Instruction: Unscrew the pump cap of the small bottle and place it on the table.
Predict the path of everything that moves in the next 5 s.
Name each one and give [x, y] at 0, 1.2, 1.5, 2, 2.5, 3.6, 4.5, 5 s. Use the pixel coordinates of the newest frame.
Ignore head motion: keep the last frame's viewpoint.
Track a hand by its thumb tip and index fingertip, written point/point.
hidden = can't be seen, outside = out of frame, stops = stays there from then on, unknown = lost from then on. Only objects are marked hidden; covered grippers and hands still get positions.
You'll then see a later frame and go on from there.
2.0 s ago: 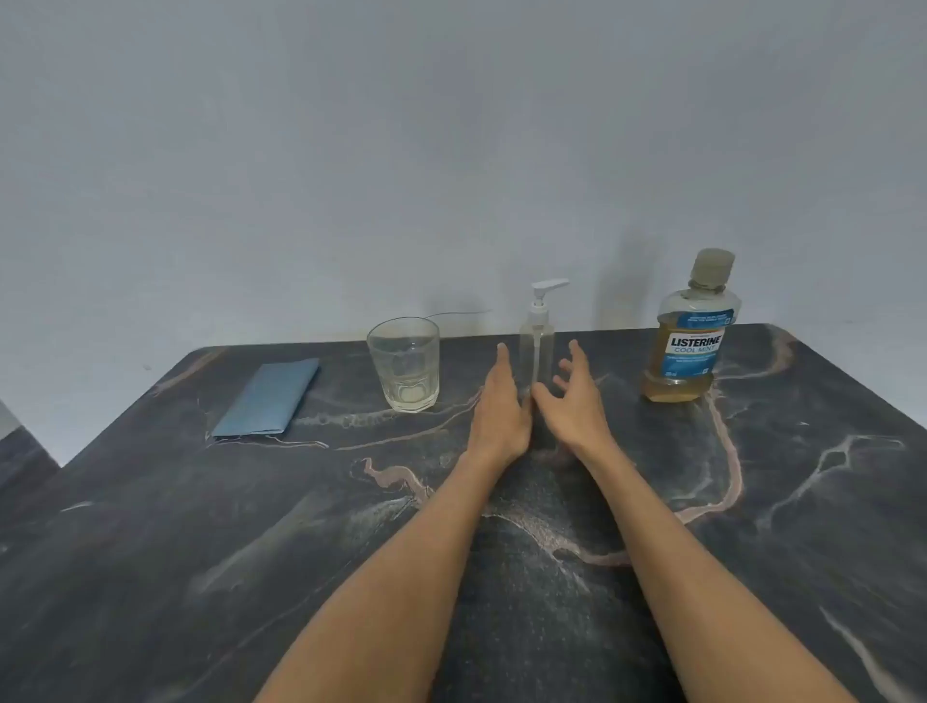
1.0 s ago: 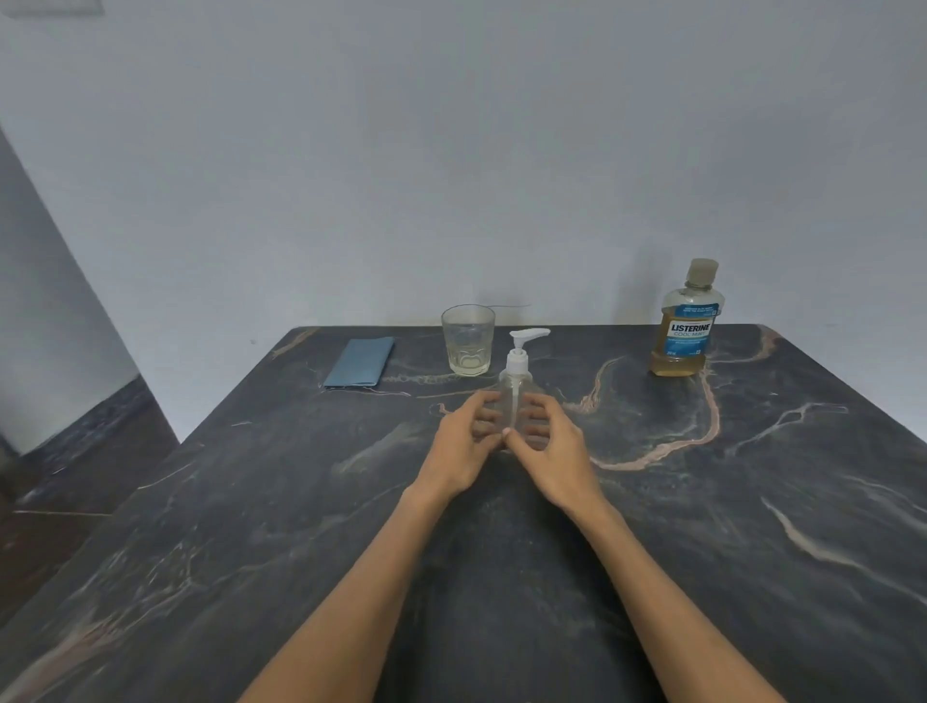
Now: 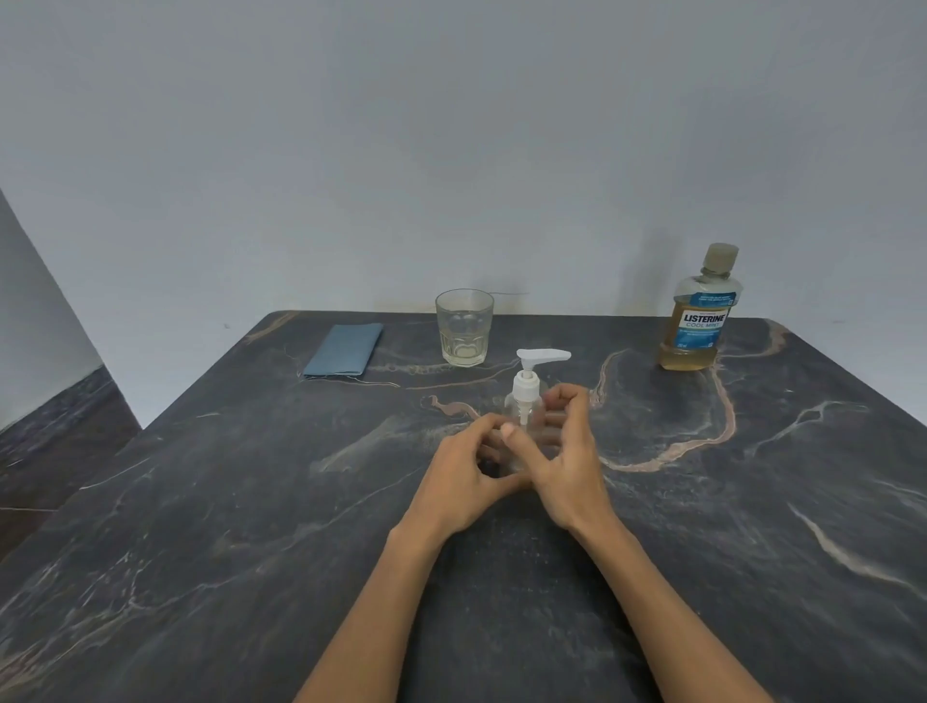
small clear plastic bottle: [523, 429] [517, 431] [513, 430] [520, 433] [514, 436] [522, 440] [526, 431] [541, 433]
white pump cap with tube: [526, 381] [528, 381] [529, 382] [536, 382] [531, 382] [530, 380] [556, 363] [665, 369]
left hand: [534, 473]/[523, 432] [538, 473]/[530, 423] [536, 471]/[533, 421] [542, 474]/[537, 426] [537, 472]/[536, 425] [545, 475]/[535, 425] [550, 474]/[537, 434] [551, 477]/[542, 429]
right hand: [501, 430]/[536, 399] [517, 396]/[522, 380] [522, 395]/[524, 382] [521, 386]/[524, 381] [523, 396]/[546, 378] [538, 389]/[525, 364] [551, 370]/[537, 353] [674, 374]/[668, 340]

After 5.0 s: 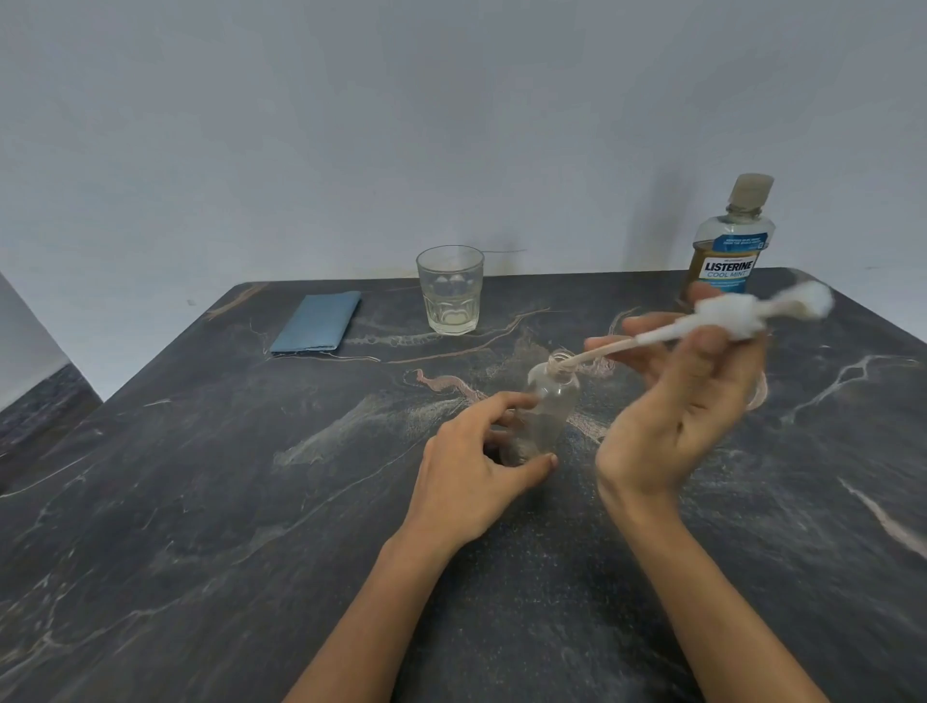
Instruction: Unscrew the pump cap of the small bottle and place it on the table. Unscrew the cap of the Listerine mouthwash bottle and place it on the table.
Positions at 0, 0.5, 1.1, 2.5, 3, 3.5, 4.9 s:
white pump cap with tube: [729, 316] [723, 329] [511, 376] [484, 391] stops
left hand: [558, 461]/[545, 404] [558, 460]/[538, 403] [568, 464]/[534, 388] [567, 460]/[525, 385] [567, 460]/[525, 383] [569, 465]/[525, 383] [714, 325]/[664, 291]
right hand: [732, 324]/[713, 281] [737, 352]/[769, 306] [550, 378]/[543, 378] [592, 409]/[560, 379] [579, 398]/[567, 368] [584, 392]/[584, 356] [714, 325]/[777, 277]

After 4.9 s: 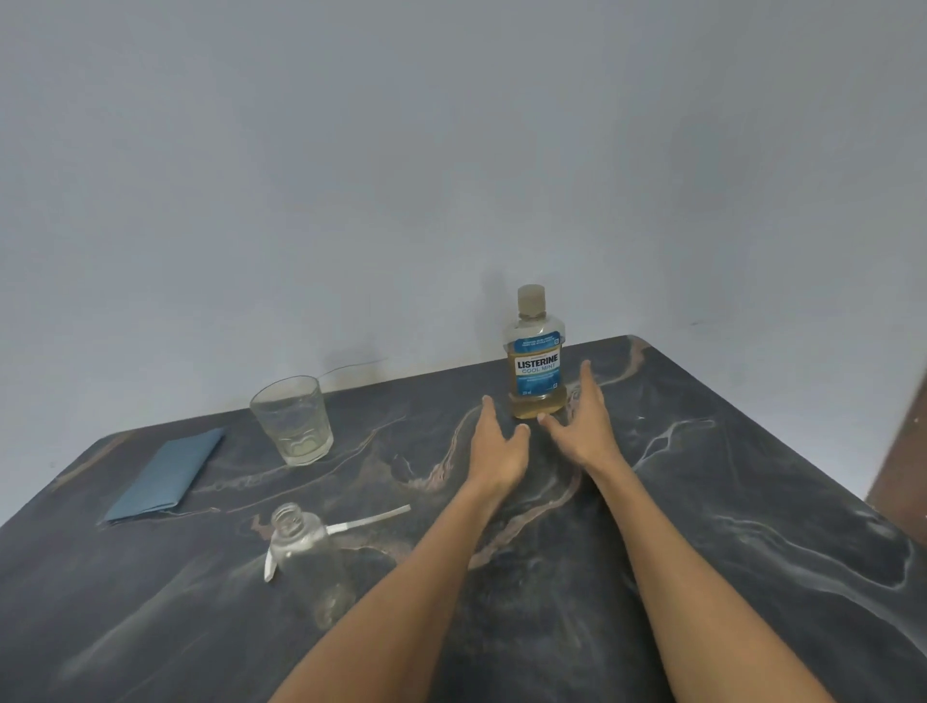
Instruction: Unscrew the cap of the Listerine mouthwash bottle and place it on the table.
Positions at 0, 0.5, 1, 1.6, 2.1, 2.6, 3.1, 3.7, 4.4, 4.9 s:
Listerine mouthwash bottle: [536, 365] [539, 371] [543, 438] [494, 528] [490, 521] [483, 525] stops
translucent mouthwash cap: [532, 300] [533, 306] [537, 357] [480, 431] [474, 423] [473, 429] [442, 438] [445, 424] [596, 355] [635, 528]
left hand: [525, 422]/[486, 392] [541, 421]/[508, 387] [524, 506]/[516, 457] [506, 557]/[489, 514] [497, 550]/[481, 504] [491, 553]/[482, 518] [488, 553]/[484, 518] [488, 552]/[486, 518] [489, 552]/[485, 526] [489, 552]/[484, 517]
right hand: [537, 416]/[585, 361] [541, 413]/[562, 364] [549, 477]/[571, 429] [503, 574]/[524, 524] [535, 551]/[517, 527] [507, 380]/[505, 383] [429, 440]/[430, 415] [421, 432]/[400, 404] [575, 393]/[613, 345] [600, 547]/[616, 490]

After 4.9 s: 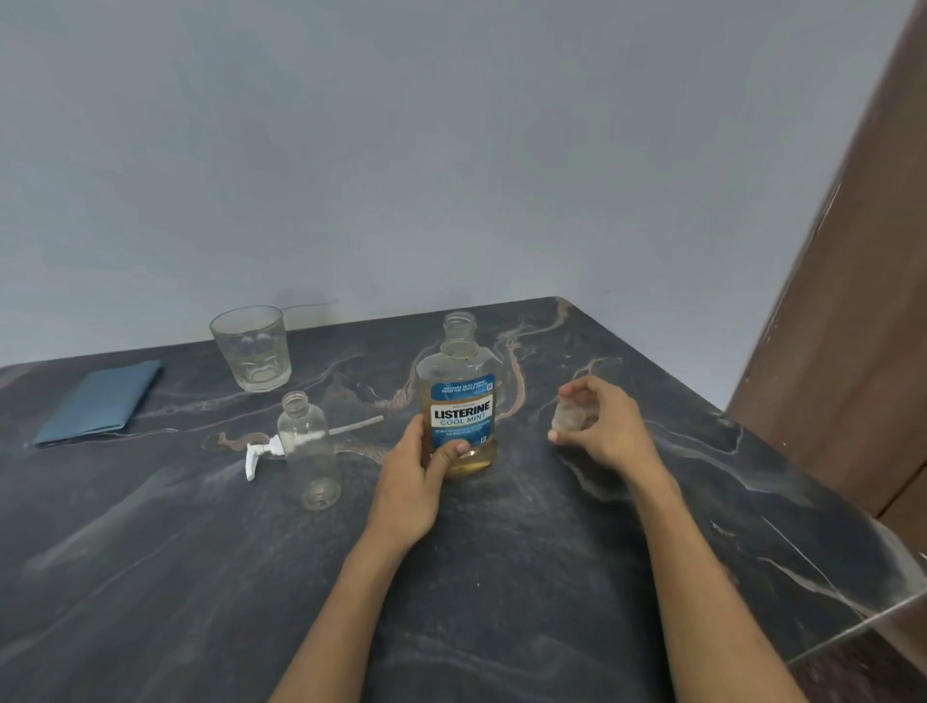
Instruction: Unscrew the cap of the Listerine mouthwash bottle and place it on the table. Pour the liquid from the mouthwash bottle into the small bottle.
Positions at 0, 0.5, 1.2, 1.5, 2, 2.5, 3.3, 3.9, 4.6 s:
small clear plastic bottle: [310, 452] [310, 452] [310, 452] [310, 452] [310, 452] [310, 452] [384, 434] [414, 433] [419, 426]
Listerine mouthwash bottle: [459, 410] [459, 408] [465, 406] [465, 406] [474, 411] [474, 408] [482, 407] [505, 388] [524, 374]
left hand: [463, 438]/[458, 412] [463, 436]/[454, 410] [452, 443]/[452, 407] [450, 447]/[444, 416] [433, 444]/[407, 414] [357, 420]/[223, 420] [432, 425]/[379, 400] [466, 439]/[416, 412] [464, 440]/[409, 391]
right hand: [544, 437]/[557, 395] [537, 412]/[553, 385] [418, 423]/[499, 352] [420, 433]/[472, 367] [427, 432]/[480, 371] [418, 441]/[488, 366] [442, 430]/[497, 355] [477, 410]/[523, 337] [509, 404]/[532, 329]

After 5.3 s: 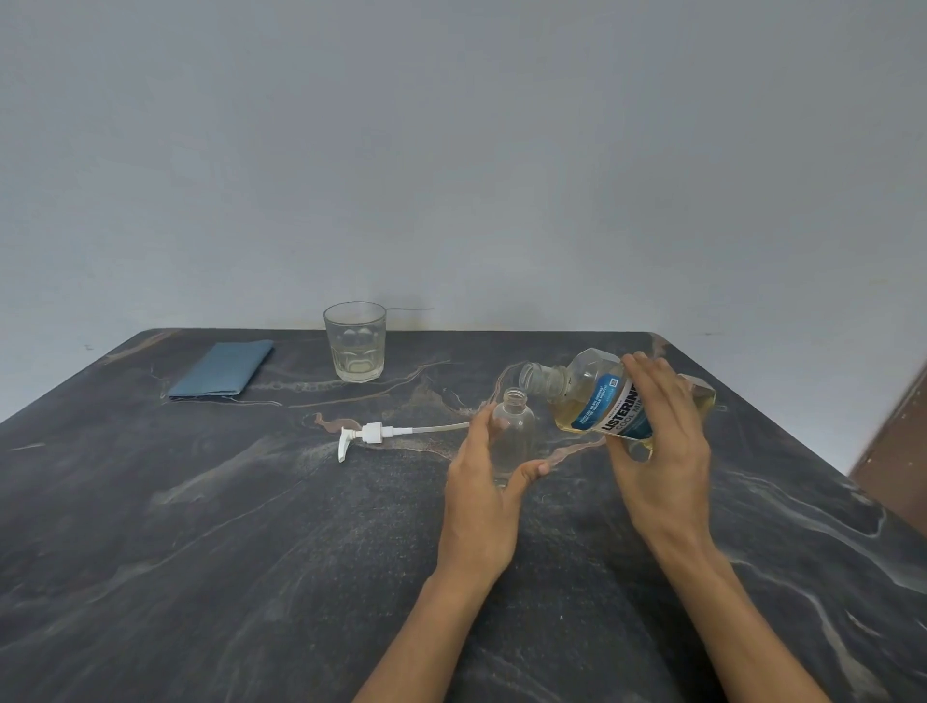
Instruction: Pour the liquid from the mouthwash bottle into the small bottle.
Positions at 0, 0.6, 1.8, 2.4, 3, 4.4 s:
left hand: [551, 460]/[503, 399] [550, 460]/[501, 400] [551, 458]/[504, 400] [557, 457]/[508, 403] [556, 457]/[509, 404] [552, 461]/[515, 414]
right hand: [605, 436]/[631, 359] [617, 431]/[636, 351] [619, 432]/[638, 347] [624, 431]/[638, 347] stops

